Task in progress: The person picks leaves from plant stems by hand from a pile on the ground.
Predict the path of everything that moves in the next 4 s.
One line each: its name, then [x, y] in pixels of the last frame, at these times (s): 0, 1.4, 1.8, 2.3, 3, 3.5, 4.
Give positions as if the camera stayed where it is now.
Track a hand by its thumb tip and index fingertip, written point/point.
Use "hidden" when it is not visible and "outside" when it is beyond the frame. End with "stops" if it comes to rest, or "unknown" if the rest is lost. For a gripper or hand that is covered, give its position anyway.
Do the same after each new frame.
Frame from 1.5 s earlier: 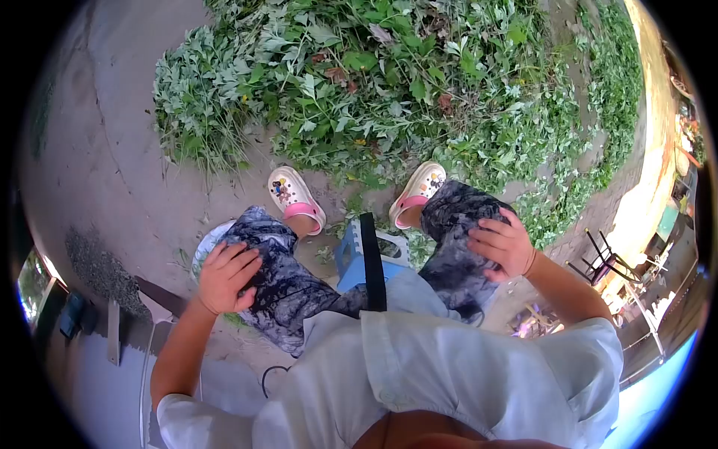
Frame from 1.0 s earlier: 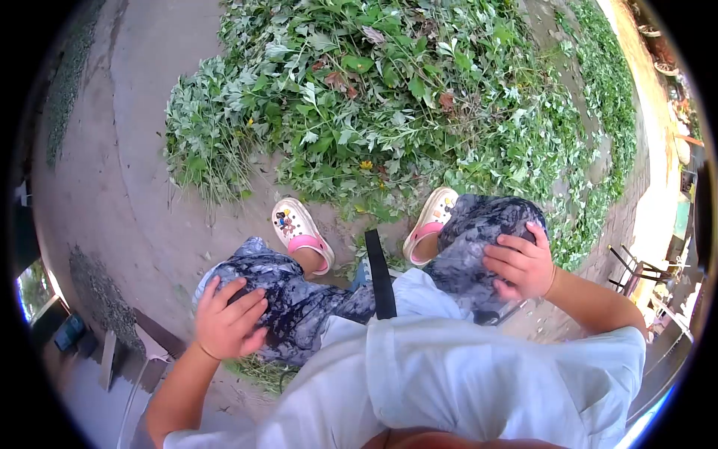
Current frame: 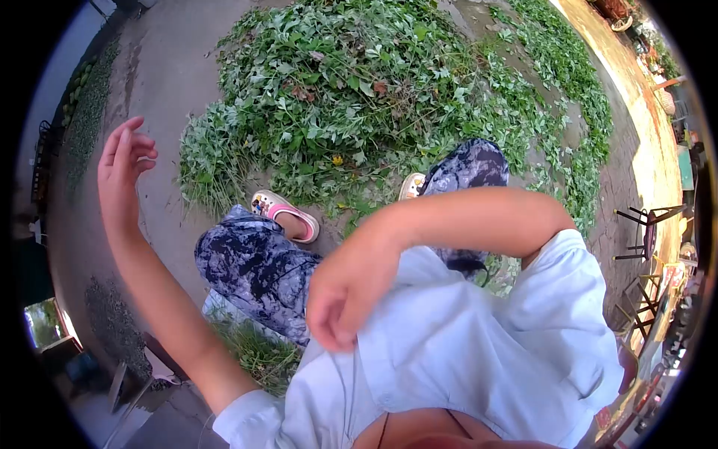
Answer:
thin dry twig: hidden [278, 175] [224, 135] [191, 145] hidden hidden hidden
leafy sprigs with a yellow flower: hidden [322, 139] [322, 139] [322, 139] [307, 149] [277, 91] [297, 77]
left hand: [127, 131]/[141, 119] [280, 163]/[283, 148] [228, 118]/[235, 116] [192, 126]/[196, 125] [170, 276]/[163, 273] [279, 123]/[295, 124] [295, 114]/[301, 117]
right hand: [347, 345]/[343, 351] [292, 204]/[292, 200] [339, 166]/[335, 152] [344, 177]/[342, 174] [307, 157]/[313, 163] [289, 96]/[274, 109] [313, 87]/[306, 96]

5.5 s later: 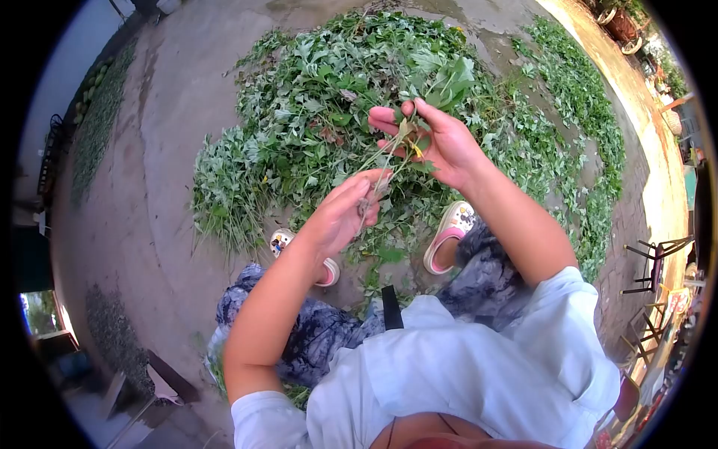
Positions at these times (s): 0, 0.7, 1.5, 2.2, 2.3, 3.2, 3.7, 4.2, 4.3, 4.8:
leafy sprigs with a yellow flower: [415, 123] [385, 184] [380, 189] [377, 224] [369, 215] [426, 157] [238, 183] [249, 194] stops
withered leaf scraps: [365, 207] [294, 208] [294, 221] hidden hidden [270, 254] hidden hidden hidden hidden
left hand: [367, 180]/[388, 176] [294, 180]/[299, 196] [290, 185]/[292, 209] [317, 224]/[323, 225] [323, 227]/[325, 229] [268, 222]/[272, 240] [206, 395]/[215, 403] [184, 307]/[185, 302] [207, 265]/[208, 258] [335, 239]/[338, 248]
right hand: [420, 99]/[408, 112] [402, 209]/[404, 204] [370, 199]/[374, 210] [365, 227]/[360, 228] [355, 217]/[347, 220] [411, 154]/[404, 153] [230, 194]/[244, 193] [337, 230]/[336, 223] [338, 228]/[336, 227] [333, 214]/[330, 213]

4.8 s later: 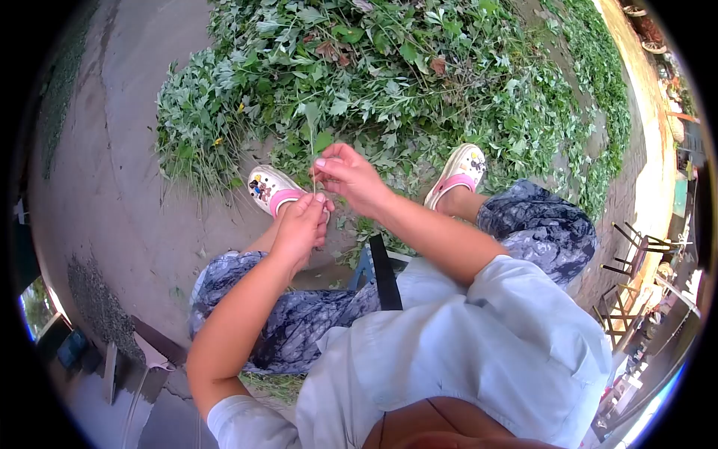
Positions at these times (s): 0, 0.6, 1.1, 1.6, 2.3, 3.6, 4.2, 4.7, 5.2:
small bunch of thin green sprigs: [313, 152] [339, 153] [356, 155] [349, 166] [336, 173] [366, 173] [396, 140] [344, 154] [409, 164]
left hand: [325, 196]/[329, 208] [256, 177]/[267, 195] [293, 186]/[301, 191] [304, 198]/[307, 204] [264, 190]/[268, 204] [189, 356]/[182, 357] [274, 220]/[264, 196] [330, 191]/[336, 205] [264, 154]/[278, 168]
right hand: [322, 161]/[318, 159] [379, 162]/[380, 160] [368, 168]/[370, 171] [351, 177]/[350, 179] [348, 182]/[344, 181] [388, 175]/[384, 172] [390, 149]/[387, 139] [334, 176]/[330, 162] [424, 172]/[419, 170]

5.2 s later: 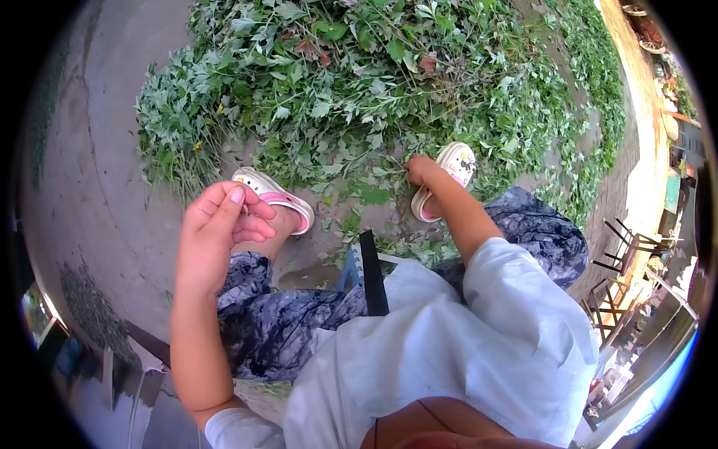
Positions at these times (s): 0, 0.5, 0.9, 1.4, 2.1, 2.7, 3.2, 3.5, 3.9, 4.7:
small bunch of thin green sprigs: [398, 164] [354, 169] [359, 169] [434, 152] [174, 142] hidden hidden hidden hidden hidden
bunch of broad green leafy tops: hidden hidden hidden hidden hidden hidden [444, 48] [415, 77] [502, 98] [512, 17]
left hand: [235, 184]/[252, 197] [233, 186]/[249, 194] [238, 192]/[253, 191] [258, 204]/[276, 202] [277, 247]/[284, 241] [273, 246]/[281, 237] [309, 166]/[337, 183] [373, 211]/[372, 238] [358, 208]/[351, 232] [346, 171]/[350, 188]
right hand: [413, 172]/[408, 169] [359, 179]/[349, 172] [378, 168]/[377, 164] [431, 160]/[430, 163] [195, 164]/[204, 131] [426, 101]/[425, 86] [433, 103]/[432, 116] [392, 122]/[393, 134] [518, 93]/[511, 93] [500, 20]/[493, 27]

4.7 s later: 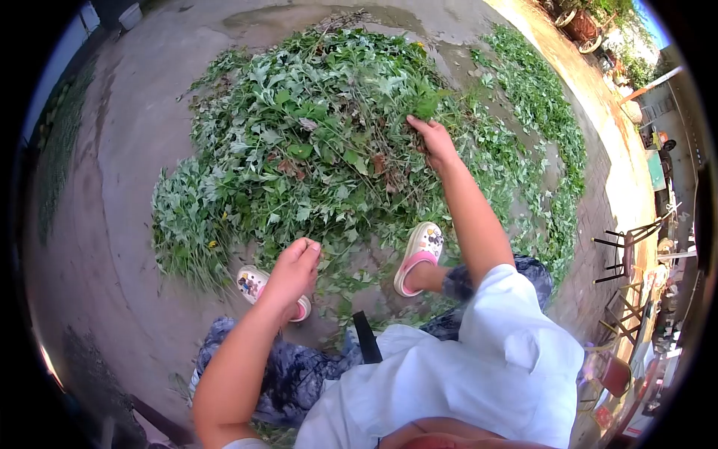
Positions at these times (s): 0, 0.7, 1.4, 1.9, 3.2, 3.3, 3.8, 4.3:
bunch of broad green leafy tops: [420, 110] [310, 202] [318, 190] [350, 185] [324, 204] [342, 203] [368, 129] [323, 119]
left hand: [318, 247]/[321, 258] [308, 249]/[310, 233] [297, 247]/[298, 266] [309, 252]/[307, 268] [306, 274]/[305, 284] [307, 272]/[305, 283] [281, 258]/[276, 272] [265, 243]/[266, 262]
right hand: [410, 116]/[409, 123] [298, 227]/[289, 223] [309, 206]/[316, 220] [339, 191]/[345, 200] [314, 226]/[317, 231] [329, 217]/[331, 227] [368, 146]/[374, 143] [332, 131]/[341, 124]

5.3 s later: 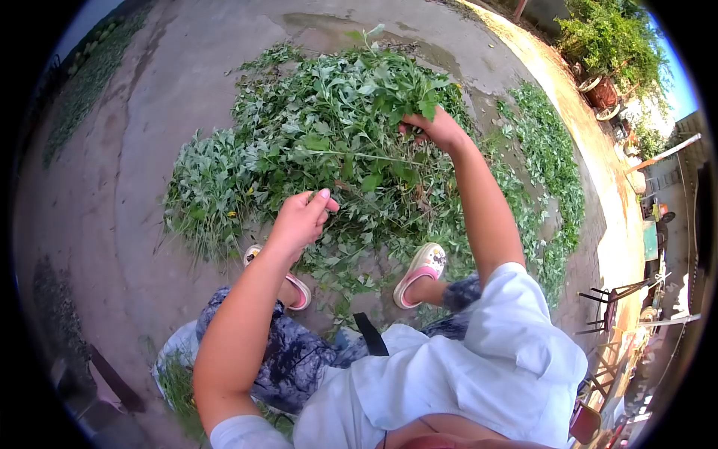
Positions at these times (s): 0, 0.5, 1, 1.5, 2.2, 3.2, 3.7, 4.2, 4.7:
bunch of broad green leafy tops: [411, 99] [441, 59] [475, 68] [482, 95] [422, 121] [472, 103] [373, 189] [477, 153] [480, 102]
long thin plant stem: hidden hidden hidden hidden [381, 226] [409, 159] [378, 126] [394, 144] [418, 161]
left hand: [328, 193]/[330, 208] [337, 162]/[344, 179] [357, 156]/[368, 163] [331, 128]/[338, 133] [397, 174]/[393, 186] [396, 178]/[388, 198] [361, 151]/[366, 164] [370, 168]/[371, 183] [391, 188]/[388, 203]
right hand: [403, 117]/[401, 117] [452, 86]/[458, 78] [464, 100]/[468, 94] [463, 112]/[453, 108] [408, 139]/[400, 140] [448, 110]/[445, 108] [397, 186]/[391, 173] [481, 171]/[485, 166] [455, 115]/[451, 129]

